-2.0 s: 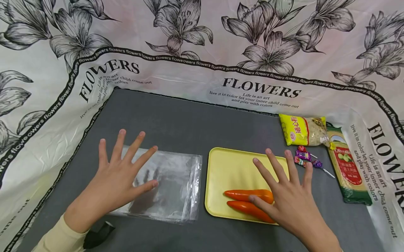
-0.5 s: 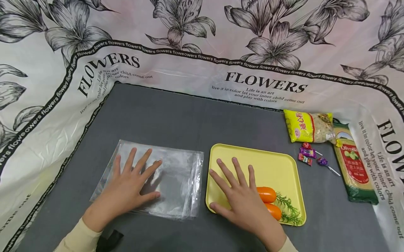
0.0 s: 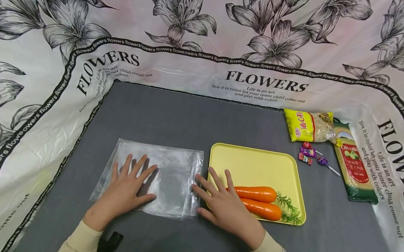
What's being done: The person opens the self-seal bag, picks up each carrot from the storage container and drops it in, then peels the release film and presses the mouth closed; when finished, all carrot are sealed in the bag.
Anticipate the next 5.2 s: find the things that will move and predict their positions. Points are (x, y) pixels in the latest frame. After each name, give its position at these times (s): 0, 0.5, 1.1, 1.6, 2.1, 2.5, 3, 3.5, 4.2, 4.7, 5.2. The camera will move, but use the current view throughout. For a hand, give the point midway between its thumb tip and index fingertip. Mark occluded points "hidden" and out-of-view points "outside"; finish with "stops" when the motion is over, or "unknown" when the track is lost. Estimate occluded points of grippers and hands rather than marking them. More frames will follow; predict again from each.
orange carrot with green top: (254, 193) (254, 193) (254, 193) (254, 193) (254, 193) (254, 193) (255, 191) (254, 190) (250, 188) (239, 181) (215, 181)

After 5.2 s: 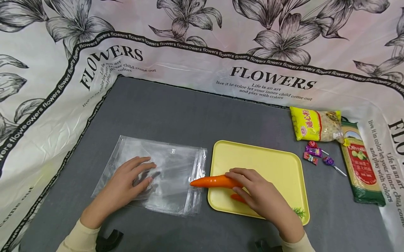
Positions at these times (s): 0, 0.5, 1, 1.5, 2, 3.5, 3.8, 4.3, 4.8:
orange carrot with green top: (218, 182) (204, 183) (194, 186) (187, 187) (180, 185) (166, 186) stops
orange carrot with green top: (239, 198) (239, 198) (239, 198) (239, 198) (239, 198) (239, 198) (239, 198) (239, 198) (260, 204)
right hand: (232, 183) (215, 184) (205, 185) (203, 185) (198, 183) (200, 184) (197, 184) (227, 183) (276, 202)

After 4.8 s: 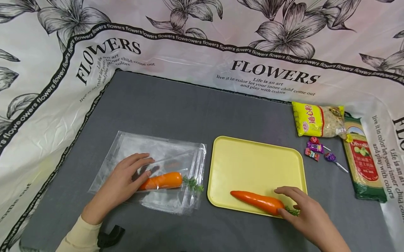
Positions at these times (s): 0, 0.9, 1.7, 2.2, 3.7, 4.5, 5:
clear self-seal plastic bag: (155, 172) (155, 172) (155, 172) (155, 172) (153, 172) (158, 172) (185, 157)
orange carrot with green top: (163, 182) (163, 182) (163, 182) (163, 182) (163, 182) (163, 182) (203, 156)
orange carrot with green top: (259, 201) (245, 183) (189, 164) (189, 160) (158, 153) (165, 163) (168, 159)
left hand: (157, 167) (156, 169) (156, 170) (156, 170) (161, 171) (184, 152) (176, 146)
right hand: (276, 199) (259, 189) (205, 168) (224, 165) (201, 160) (236, 172) (225, 169)

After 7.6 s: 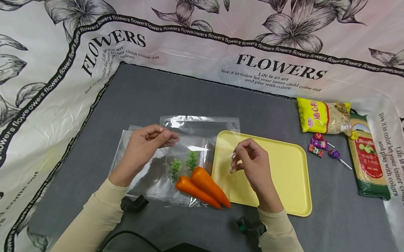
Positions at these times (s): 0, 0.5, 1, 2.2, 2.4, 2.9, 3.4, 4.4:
clear self-seal plastic bag: (199, 161) (199, 160) (197, 163) (195, 170) (195, 170) (195, 170) (194, 171) (189, 162)
left hand: (175, 135) (176, 124) (176, 126) (178, 141) (177, 144) (181, 144) (184, 140) (164, 131)
right hand: (238, 149) (240, 143) (183, 137) (181, 133) (185, 135) (187, 134) (196, 129) unknown

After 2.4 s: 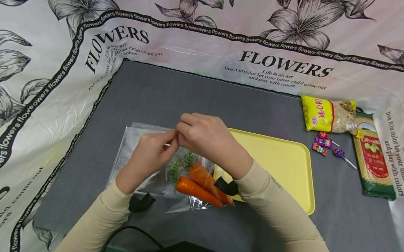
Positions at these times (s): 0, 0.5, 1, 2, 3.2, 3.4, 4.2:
clear self-seal plastic bag: (198, 168) (197, 168) (196, 169) (192, 160) (189, 159) (188, 159) (190, 162)
orange carrot with green top: (198, 191) (198, 192) (198, 192) (194, 189) (190, 187) stops
thin clear release film strip: hidden hidden (191, 133) hidden (273, 162) stops
left hand: (179, 141) (184, 142) (187, 138) (167, 129) (162, 127) stops
right hand: (188, 133) (190, 132) (199, 127) unknown

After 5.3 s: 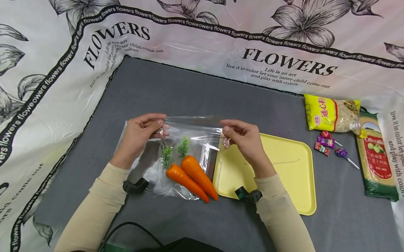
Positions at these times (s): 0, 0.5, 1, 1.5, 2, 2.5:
orange carrot with green top: (186, 182) (186, 180) (185, 181) (184, 181) (183, 175) (185, 173)
right hand: (225, 128) (226, 130) (226, 132) (227, 133) (227, 124) (214, 131)

